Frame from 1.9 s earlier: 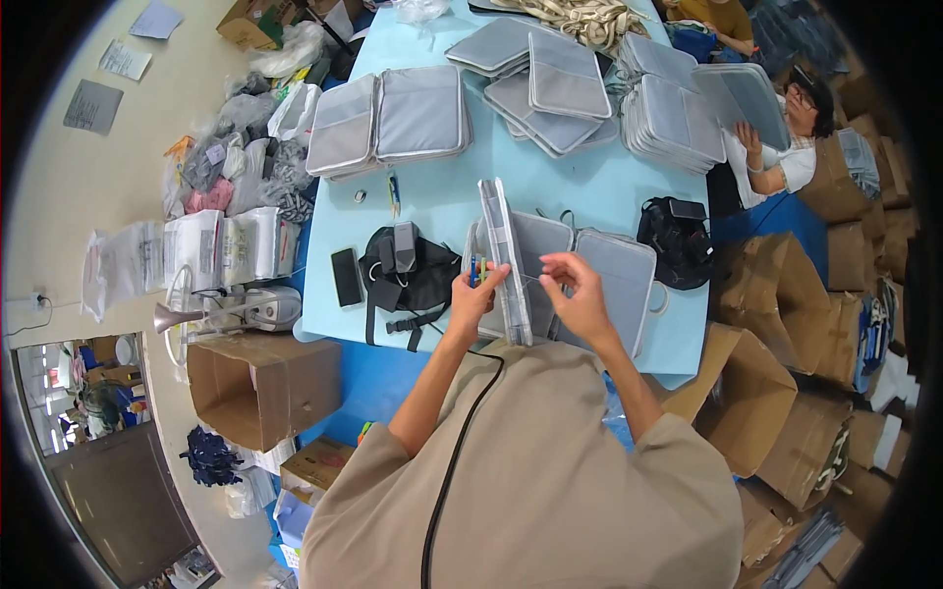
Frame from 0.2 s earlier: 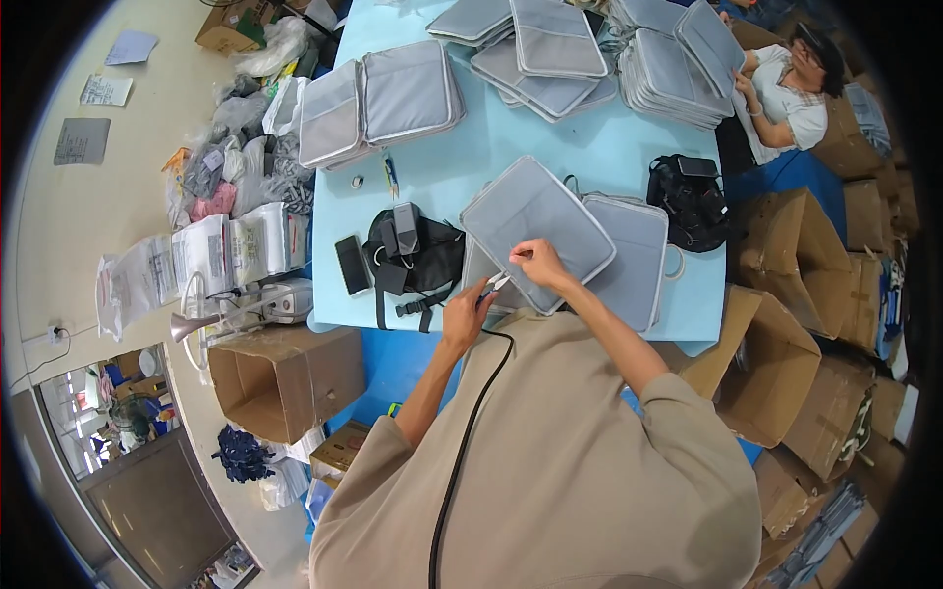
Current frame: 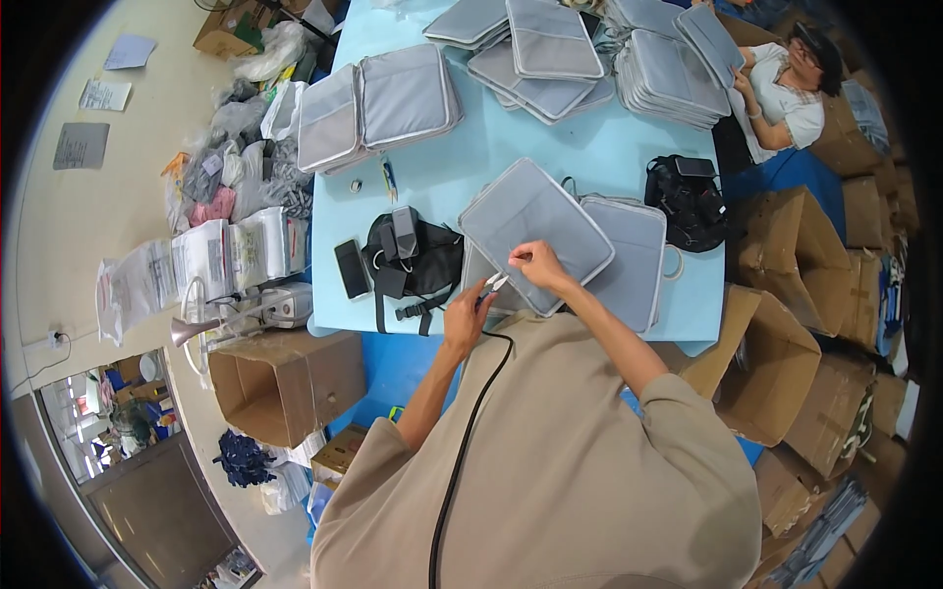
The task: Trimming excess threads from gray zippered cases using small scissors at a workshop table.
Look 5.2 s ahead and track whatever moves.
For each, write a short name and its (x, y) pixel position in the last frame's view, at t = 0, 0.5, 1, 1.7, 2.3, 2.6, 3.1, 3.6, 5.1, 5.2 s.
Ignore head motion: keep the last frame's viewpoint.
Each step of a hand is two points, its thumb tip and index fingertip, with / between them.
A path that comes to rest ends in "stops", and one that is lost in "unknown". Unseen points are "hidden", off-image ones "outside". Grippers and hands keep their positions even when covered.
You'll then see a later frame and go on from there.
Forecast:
gray zippered case: (536, 234) (537, 234) (536, 234) (535, 235) (531, 235) (533, 236) (548, 259) stops
small thread scissors: (491, 284) (492, 286) (491, 287) (463, 296) (424, 267) (447, 227) (460, 264) (491, 371) (516, 342) (522, 337)
left hand: (495, 295)/(485, 279) (494, 294)/(486, 281) (493, 293)/(486, 281) (455, 292)/(477, 296) (424, 272)/(438, 265) (459, 228)/(454, 223) (472, 269)/(464, 266) (491, 376)/(503, 371) (511, 348)/(526, 343) (511, 342)/(528, 338)
right hand: (508, 263)/(510, 260) (509, 262)/(511, 260) (509, 261)/(512, 258) (520, 298)/(521, 291) (528, 306)/(524, 298) (529, 302)/(530, 297) (615, 362)/(619, 359) (564, 331)/(557, 318) (567, 313)/(561, 309) (567, 314)/(561, 309)

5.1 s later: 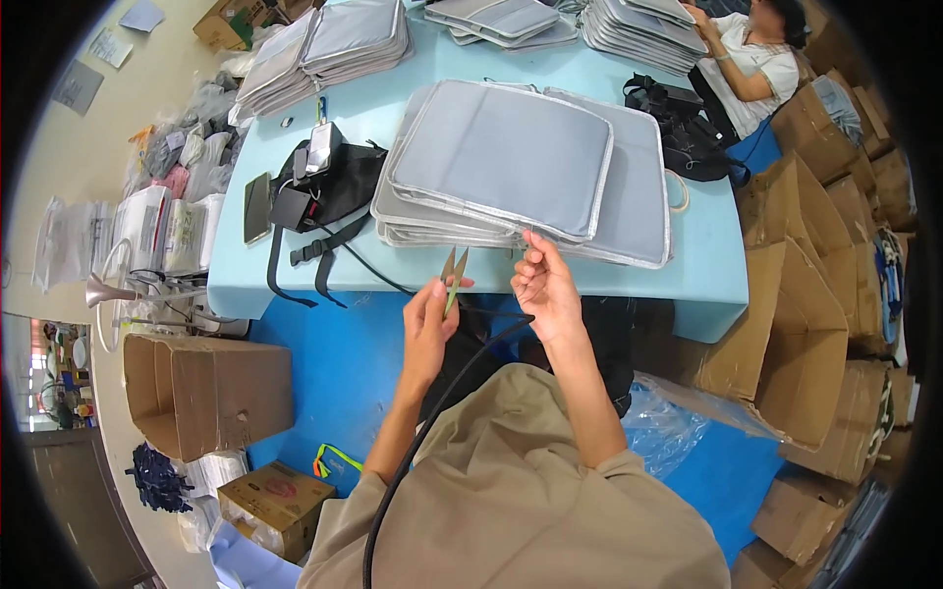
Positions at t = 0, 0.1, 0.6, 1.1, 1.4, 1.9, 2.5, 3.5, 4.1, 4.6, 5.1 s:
small thread scissors: (451, 277) (460, 264) (485, 252) (489, 262) (490, 259) (491, 260) (491, 261) (489, 260) (483, 283) (473, 277) (475, 265)
left hand: (440, 282)/(469, 285) (439, 264)/(471, 273) (493, 254)/(482, 249) (505, 266)/(489, 249) (503, 263)/(489, 247) (503, 261)/(489, 245) (503, 262)/(488, 248) (498, 262)/(484, 248) (492, 287)/(484, 273) (482, 278)/(477, 269) (486, 267)/(478, 253)
right hand: (534, 236)/(525, 233) (535, 237)/(525, 235) (534, 247)/(523, 245) (532, 258)/(521, 258) (533, 259)/(521, 257) unknown

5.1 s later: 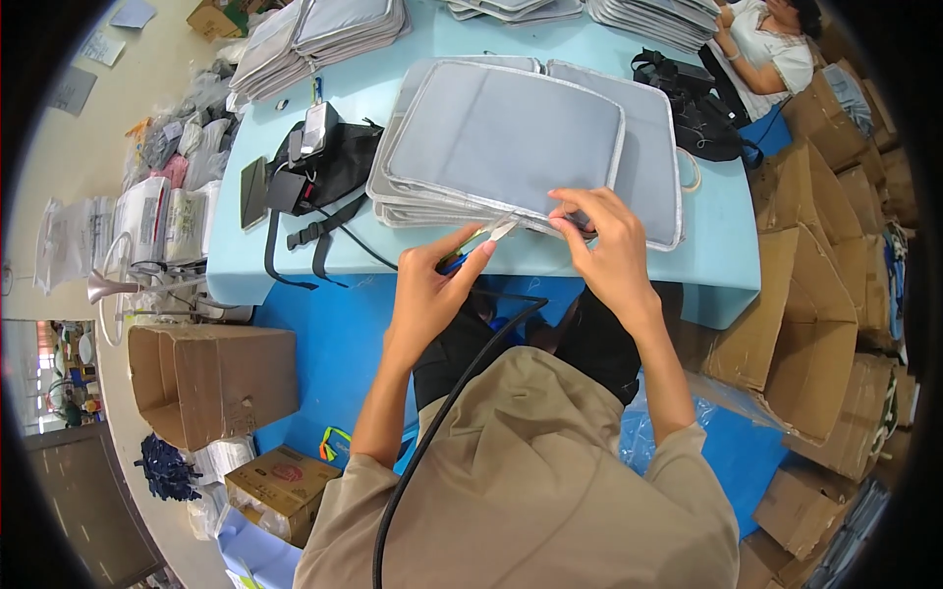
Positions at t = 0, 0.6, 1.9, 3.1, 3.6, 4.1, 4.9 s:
small thread scissors: (476, 244) (493, 236) (468, 247) (486, 240) (493, 247) (489, 248) (513, 255)
left hand: (487, 247)/(478, 232) (513, 240)/(495, 221) (454, 250)/(476, 249) (493, 247)/(481, 220) (500, 256)/(490, 229) (498, 249)/(488, 238) (522, 258)/(508, 242)
right hand: (559, 223)/(555, 195) (553, 199)/(557, 195) (541, 241)/(529, 238) (537, 229)/(536, 232) (540, 236)/(537, 238) (539, 236)/(537, 237) (542, 253)/(539, 250)

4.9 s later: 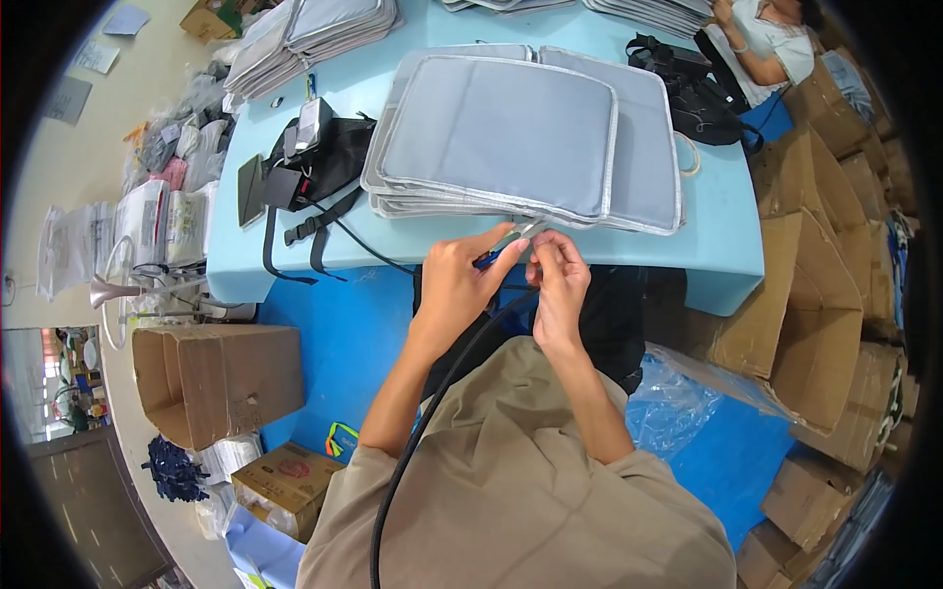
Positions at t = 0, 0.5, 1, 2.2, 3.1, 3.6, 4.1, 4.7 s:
small thread scissors: (510, 243) (518, 233) (522, 232) (534, 245) (542, 239) (544, 237) (507, 238) (485, 247)
left hand: (518, 245)/(504, 230) (527, 237)/(513, 220) (531, 236)/(515, 223) (535, 252)/(529, 229) (537, 250)/(535, 228) (537, 248)/(535, 226) (507, 248)/(498, 229) (489, 251)/(480, 231)
right hand: (540, 240)/(537, 237) (538, 240)/(534, 238) (543, 237)/(539, 237) (577, 235)/(597, 245) (581, 237)/(608, 265) (581, 237)/(608, 266) (579, 236)/(598, 242) (566, 238)/(590, 245)

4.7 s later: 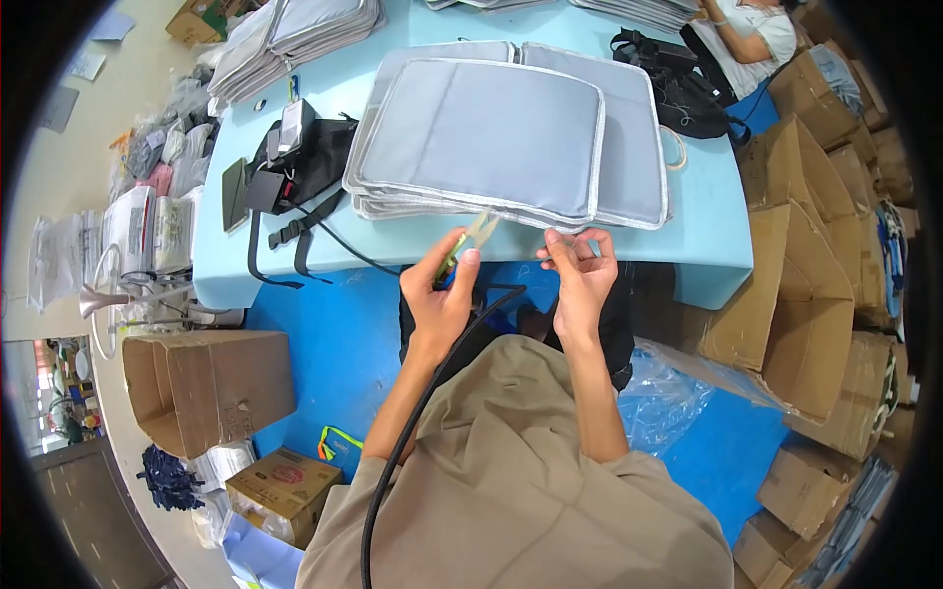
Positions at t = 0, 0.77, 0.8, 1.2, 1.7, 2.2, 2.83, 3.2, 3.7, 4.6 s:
gray zippered case: (483, 137) (520, 126) (530, 115) (356, 114) (387, 172) (378, 175) (382, 175) (373, 177) (377, 178) (389, 168)
small thread scissors: (469, 244) (487, 211) (481, 206) (346, 230) (379, 287) (339, 312) (338, 298) (329, 295) (339, 288) (312, 265)
left hand: (472, 249)/(463, 229) (500, 200)/(480, 211) (506, 196)/(475, 214) (369, 192)/(389, 232) (392, 263)/(412, 256) (359, 292)/(372, 292) (366, 276)/(372, 276) (354, 273)/(361, 271) (359, 271)/(366, 265) (332, 242)/(340, 244)
right hand: (551, 233)/(575, 240) (580, 226)/(629, 242) (584, 218)/(636, 234) (512, 183)/(551, 175) (422, 219)/(425, 211) (369, 250)/(365, 246) (376, 261)/(370, 252) (349, 259)/(334, 253) (348, 270)/(318, 264) (335, 237)/(300, 219)

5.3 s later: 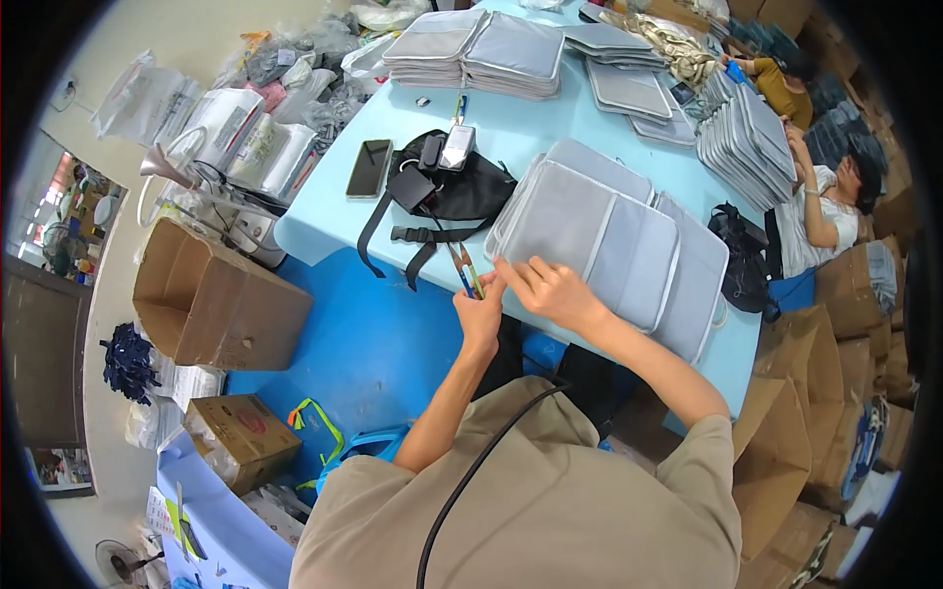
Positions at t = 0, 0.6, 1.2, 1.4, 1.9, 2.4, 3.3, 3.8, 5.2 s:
gray zippered case: (589, 243) (591, 242) (593, 241) (593, 243) (593, 243) (594, 245) (599, 245) (596, 244) (684, 261)
small thread scissors: (466, 272) (469, 272) (482, 280) (488, 286) (494, 284) (490, 283) (475, 246) (460, 264) (467, 279)
left hand: (502, 272)/(501, 274) (506, 273)/(506, 277) (487, 281)/(481, 274) (498, 288)/(488, 277) (502, 290)/(491, 279) (495, 286)/(486, 278) (460, 237)/(484, 257) (460, 267)/(471, 284) (470, 282)/(478, 296)
right hand: (528, 281)/(504, 261) (535, 264)/(537, 257) (531, 259)/(534, 255) (530, 260)/(530, 257) (533, 266)/(526, 261) (543, 272)/(539, 264) (654, 365)/(697, 332) (623, 329)/(634, 304) (750, 303)/(747, 306)

